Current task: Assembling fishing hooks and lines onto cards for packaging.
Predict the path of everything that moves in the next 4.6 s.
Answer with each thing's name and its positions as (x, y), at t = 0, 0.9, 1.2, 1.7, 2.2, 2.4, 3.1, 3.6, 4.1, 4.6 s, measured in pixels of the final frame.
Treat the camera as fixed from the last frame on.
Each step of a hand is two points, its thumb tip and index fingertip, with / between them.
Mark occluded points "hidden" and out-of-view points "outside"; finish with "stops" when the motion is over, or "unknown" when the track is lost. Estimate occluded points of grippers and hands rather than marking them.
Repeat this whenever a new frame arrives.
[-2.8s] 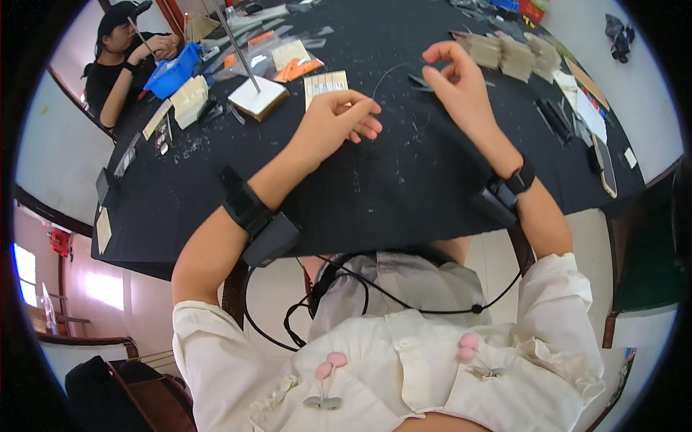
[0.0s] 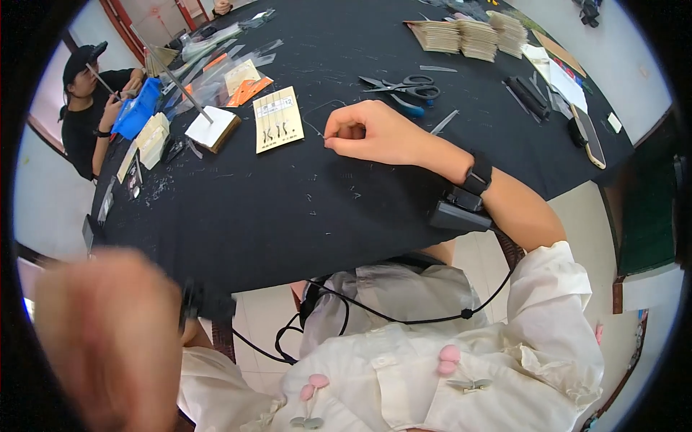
blue-handled pliers: (395, 97) (395, 97) (395, 97) (395, 97) (395, 97) (395, 97) (395, 97) (394, 91) (386, 51) (367, 99)
black scissors: (407, 86) (407, 86) (407, 86) (407, 86) (407, 86) (407, 86) (423, 61) (422, 78) stops
thin fishing line with hook: (321, 111) (331, 117) (332, 120) (325, 121) (325, 115) (344, 111) (342, 107) (340, 107) (336, 107) (334, 107)
left hand: outside/(96, 403) (322, 134)/(325, 128) (326, 137)/(326, 131) (318, 125)/(323, 127) (321, 130)/(331, 145) (320, 123)/(330, 138) (314, 119)/(328, 131) (312, 116)/(327, 128) (309, 114)/(325, 123) (306, 113)/(322, 122)
right hand: (332, 146)/(334, 145) (343, 134)/(344, 129) (341, 136)/(341, 130) (342, 137)/(340, 132) (342, 131)/(340, 123) (391, 61)/(391, 56) (437, 68)/(437, 59) (404, 105)/(422, 88) (414, 34)/(397, 60) (373, 99)/(374, 117)

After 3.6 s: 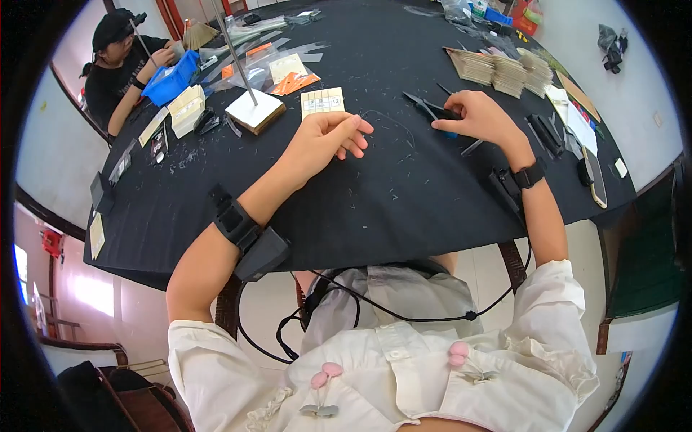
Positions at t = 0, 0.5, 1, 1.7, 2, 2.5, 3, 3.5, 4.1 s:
blue-handled pliers: (431, 110) (437, 75) (414, 114) (388, 122) stops
thin fishing line with hook: (386, 116) (383, 116) (380, 114) (365, 117) stops
left hand: (360, 119)/(369, 133) (358, 116)/(368, 128) (355, 115)/(366, 127) (351, 117)/(361, 125) (352, 115)/(362, 121) (350, 114)/(362, 122) (351, 110)/(354, 117) (353, 118)/(358, 122) (352, 117)/(360, 121)
right hand: (438, 124)/(454, 112) (461, 63)/(442, 83) (418, 114)/(415, 131) (397, 156)/(404, 144) (398, 146)/(405, 139) (404, 137)/(411, 133) stops

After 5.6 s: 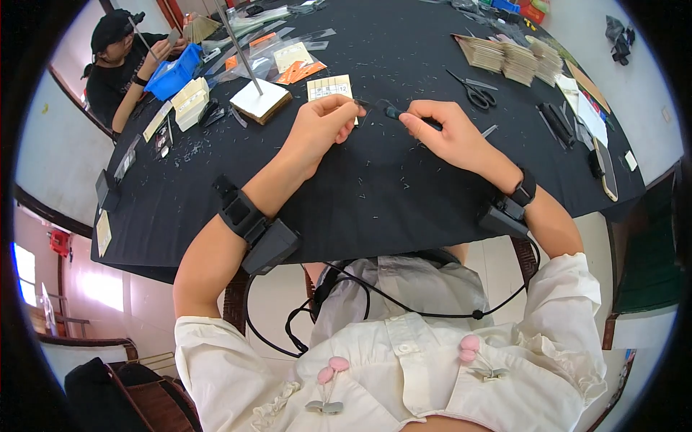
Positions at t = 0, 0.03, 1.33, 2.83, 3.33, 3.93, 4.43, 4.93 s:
blue-handled pliers: (398, 113) (399, 113) (403, 120) (442, 87) (438, 99) stops
black scissors: (474, 91) (474, 91) (474, 91) (474, 91) (474, 91) (476, 74) (443, 65) (420, 92)
thin fishing line with hook: (375, 103) (376, 102) (373, 105) (389, 107) stops
right hand: (403, 120)/(419, 129) (404, 119)/(419, 129) (406, 107)/(425, 136) (441, 102)/(449, 96) (481, 81)/(485, 79) (475, 77)/(484, 75) (445, 80)/(437, 79) (419, 117)/(423, 118)

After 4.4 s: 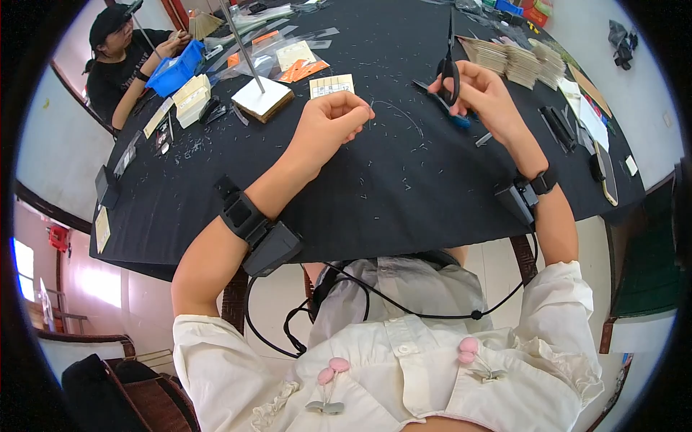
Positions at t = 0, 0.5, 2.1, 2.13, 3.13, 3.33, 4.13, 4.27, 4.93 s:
black scissors: (449, 67) (425, 93) (413, 121) (413, 122) (445, 80) (459, 77) (468, 84) (470, 86) (480, 101)
left hand: (369, 109)/(372, 117) (372, 111)/(374, 117) (370, 109)/(375, 114) (370, 110)/(376, 115) (367, 106)/(374, 114) (368, 104)/(374, 113) (395, 144)/(395, 148) (398, 153)/(397, 158) (391, 164)/(388, 160)
right hand: (450, 82)/(442, 80) (422, 118)/(427, 119) (425, 138)/(445, 126) (426, 138)/(445, 126) (440, 92)/(457, 107) (446, 78)/(458, 102) (467, 93)/(482, 85) (469, 97)/(486, 92) (485, 108)/(490, 107)

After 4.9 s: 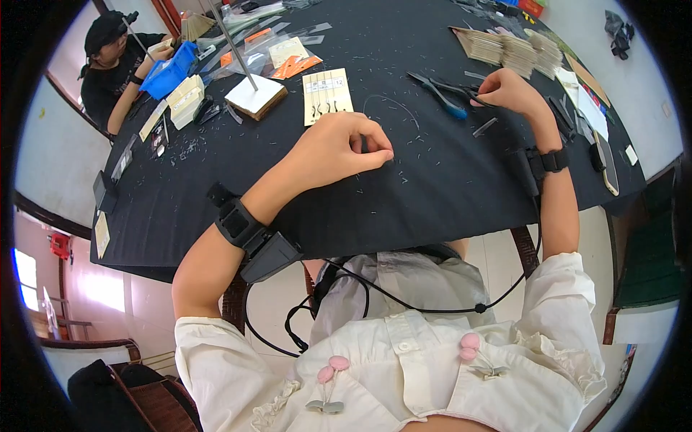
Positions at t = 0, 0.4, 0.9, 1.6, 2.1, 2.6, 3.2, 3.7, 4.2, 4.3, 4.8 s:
thin fishing line with hook: (389, 99) (389, 99) (389, 99) (386, 90) (397, 129) stops
left hand: (387, 157)/(384, 153) (386, 145)/(384, 145) (385, 136)/(386, 138) (389, 140)/(389, 137) (398, 151)/(397, 147) (391, 145)/(389, 144) (389, 141)/(386, 141) (386, 134)/(385, 135) (393, 147)/(388, 146) (393, 147)/(389, 146) (397, 147)/(396, 141)
right hand: (481, 98)/(487, 98) (485, 97)/(491, 91) (423, 139)/(433, 122) (414, 118)/(409, 117) (408, 126)/(401, 126) (405, 133)/(406, 134) (406, 137)/(404, 134) (406, 131)/(405, 130) (407, 143)/(403, 137) (407, 145)/(403, 138) (408, 133)/(406, 131)

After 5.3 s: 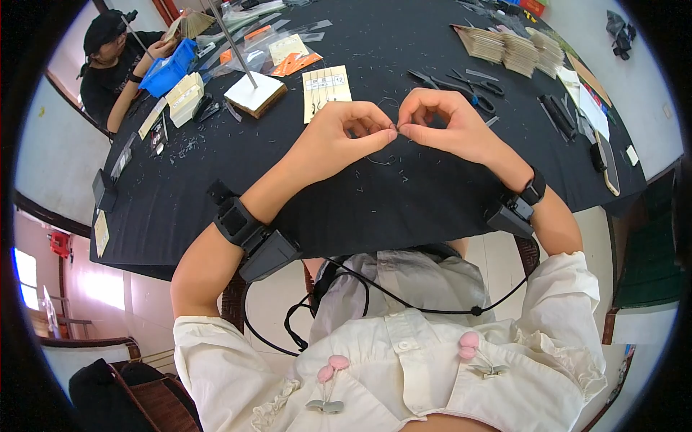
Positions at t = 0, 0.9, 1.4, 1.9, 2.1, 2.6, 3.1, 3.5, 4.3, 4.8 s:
blue-handled pliers: (439, 85) (439, 85) (439, 85) (439, 85) (439, 85) (439, 85) (439, 85) (439, 85) (437, 83) (420, 89)
thin fishing line with hook: (394, 132) (396, 134) (399, 129) (395, 124) (395, 126) (399, 130) (393, 138) (394, 152) (388, 144) (380, 138)
left hand: (394, 138)/(390, 138) (393, 141)/(388, 140) (389, 132)/(390, 131) (389, 125)/(393, 120) (387, 130)/(389, 124) (392, 127)/(398, 118) (390, 126)/(399, 140) (386, 130)/(395, 144) (375, 110)/(385, 121) (360, 100)/(373, 107)
right hand: (406, 133)/(404, 129) (408, 136)/(408, 130) (411, 124)/(410, 123) (409, 119)/(407, 119) (409, 120)/(407, 118) (410, 117)/(406, 114) (410, 121)/(406, 118) (409, 122)/(405, 120) (441, 88)/(451, 88) (425, 110)/(433, 104)

